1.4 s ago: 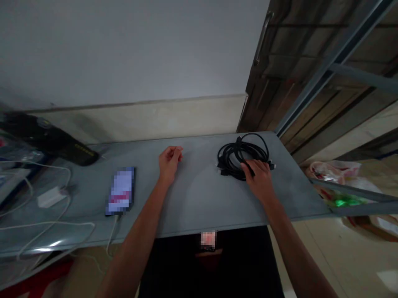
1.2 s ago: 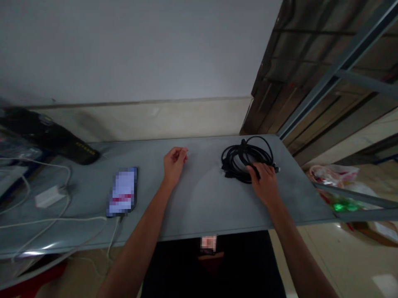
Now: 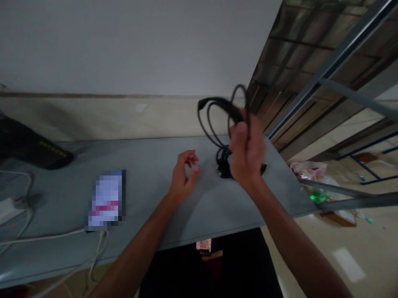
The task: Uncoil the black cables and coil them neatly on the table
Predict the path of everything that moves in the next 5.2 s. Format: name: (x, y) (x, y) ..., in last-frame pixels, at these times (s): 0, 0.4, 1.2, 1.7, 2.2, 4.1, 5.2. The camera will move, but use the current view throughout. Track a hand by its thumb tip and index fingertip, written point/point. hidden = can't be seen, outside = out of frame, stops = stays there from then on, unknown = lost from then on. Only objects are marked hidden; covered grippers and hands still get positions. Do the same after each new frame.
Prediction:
black cable: (224, 116) (184, 149) (185, 150) (194, 147) (194, 148) (184, 151) (185, 160)
left hand: (198, 166)/(196, 153) (175, 153)/(184, 153) (176, 155)/(185, 153) (191, 158)/(193, 147) (164, 149)/(177, 148) unknown
right hand: (240, 126)/(234, 110) (185, 168)/(178, 157) (186, 169)/(182, 163) (192, 162)/(186, 158) (202, 152)/(196, 154) (176, 166)/(174, 159) (191, 154)/(189, 164)

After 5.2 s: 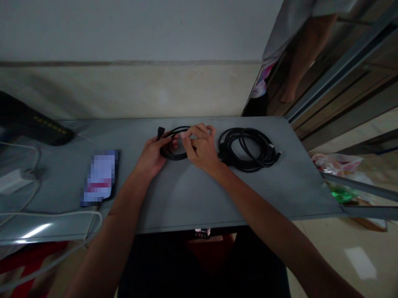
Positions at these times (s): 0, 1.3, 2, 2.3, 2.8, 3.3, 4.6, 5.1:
black cable: (180, 143) (179, 151) (175, 151) (180, 157) stops
black cable: hidden hidden hidden (246, 148) (245, 150) outside hidden (157, 97)
left hand: (172, 139)/(174, 134) (173, 143)/(169, 129) (165, 136)/(164, 129) (156, 132)/(157, 128) (157, 133)/(158, 129) (158, 131)/(158, 128) (209, 163)/(207, 160) (182, 136)/(182, 150)
right hand: (182, 135)/(183, 148) (189, 139)/(182, 131) (187, 136)/(183, 124) (227, 160)/(240, 139) (249, 151)/(249, 152) unknown

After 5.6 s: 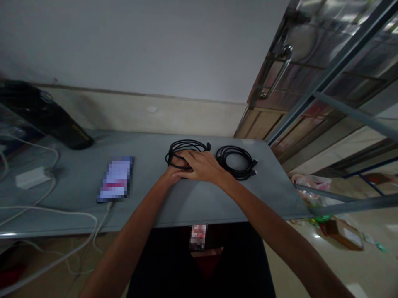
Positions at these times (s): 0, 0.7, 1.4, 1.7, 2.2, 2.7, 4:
black cable: (187, 153) (200, 146) (206, 139) (196, 145) (192, 148) stops
left hand: (197, 156)/(194, 158) (199, 153)/(198, 158) (169, 132)/(186, 138) (189, 140)/(194, 142) (181, 141)/(187, 136) (179, 136)/(181, 132) (177, 139)/(184, 134)
right hand: (174, 177)/(178, 155) (198, 148)/(201, 151) (206, 144)/(205, 145) (193, 152)/(194, 148) (196, 153)/(193, 153) (189, 160)/(192, 159) (207, 143)/(202, 150)

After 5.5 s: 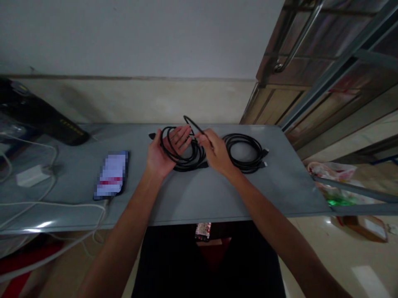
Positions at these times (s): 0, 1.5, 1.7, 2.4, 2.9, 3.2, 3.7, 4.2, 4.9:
black cable: (180, 143) (188, 141) (189, 142) (186, 150) (190, 150) (187, 148) (178, 152) stops
black cable: (244, 152) (244, 152) (244, 152) (244, 152) (244, 152) (244, 152) (244, 152) (244, 151) (287, 112)
left hand: (159, 127)/(179, 125) (178, 132)/(185, 130) (180, 132)/(178, 129) (174, 144)/(166, 133) (199, 149)/(195, 142) (206, 168)/(200, 156) (202, 162)/(198, 151) (201, 151)/(198, 152) (201, 152)/(198, 146)
right hand: (201, 136)/(196, 141) (202, 138)/(197, 135) (200, 139)/(197, 138) (205, 151)/(194, 148) (207, 150)/(197, 141) (210, 149)/(200, 137) (216, 148)/(220, 136) (237, 166)/(238, 163) (331, 89)/(306, 112)

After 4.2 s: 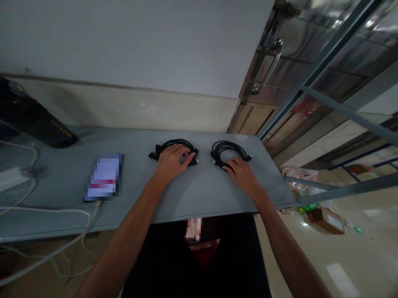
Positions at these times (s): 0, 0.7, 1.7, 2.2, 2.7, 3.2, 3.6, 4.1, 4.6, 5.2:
black cable: (231, 155) (259, 124) (194, 140) (244, 119) (264, 121) (191, 145) (189, 152) (190, 151) (188, 150) (177, 142)
left hand: (195, 154)/(192, 155) (195, 154)/(193, 150) (165, 136)/(175, 136) (152, 138)/(167, 130) (156, 136)/(171, 132) (160, 136)/(173, 134) (165, 137)/(173, 135) (172, 138)/(172, 135) (169, 137)/(172, 136) (155, 130)/(170, 130)
right hand: (225, 168)/(225, 166) (282, 112)/(271, 125) (216, 124)/(211, 130) (367, 61)/(330, 75) outside/(373, 52) (205, 141)/(201, 143) (187, 160)/(185, 159) (180, 167)/(180, 151) (183, 156)/(184, 145) (170, 151)/(173, 148)

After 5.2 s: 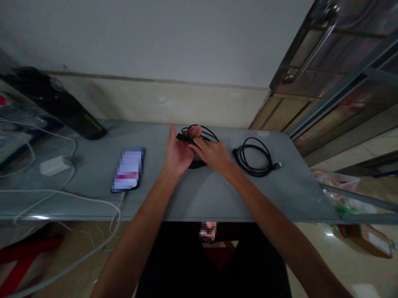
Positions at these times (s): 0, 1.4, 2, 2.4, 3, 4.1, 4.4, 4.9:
black cable: (198, 138) (192, 137) (191, 143) (194, 142) stops
left hand: (175, 125)/(191, 124) (182, 133)/(175, 129) (180, 142)/(175, 132) (180, 146)/(177, 131) (213, 151)/(212, 150) stops
right hand: (190, 147)/(192, 144) (207, 142)/(203, 140) (212, 149)/(206, 138) (213, 144)/(214, 134) (217, 145)/(218, 132) (222, 139)/(223, 132) (233, 168)/(243, 151) (240, 160)/(241, 160)

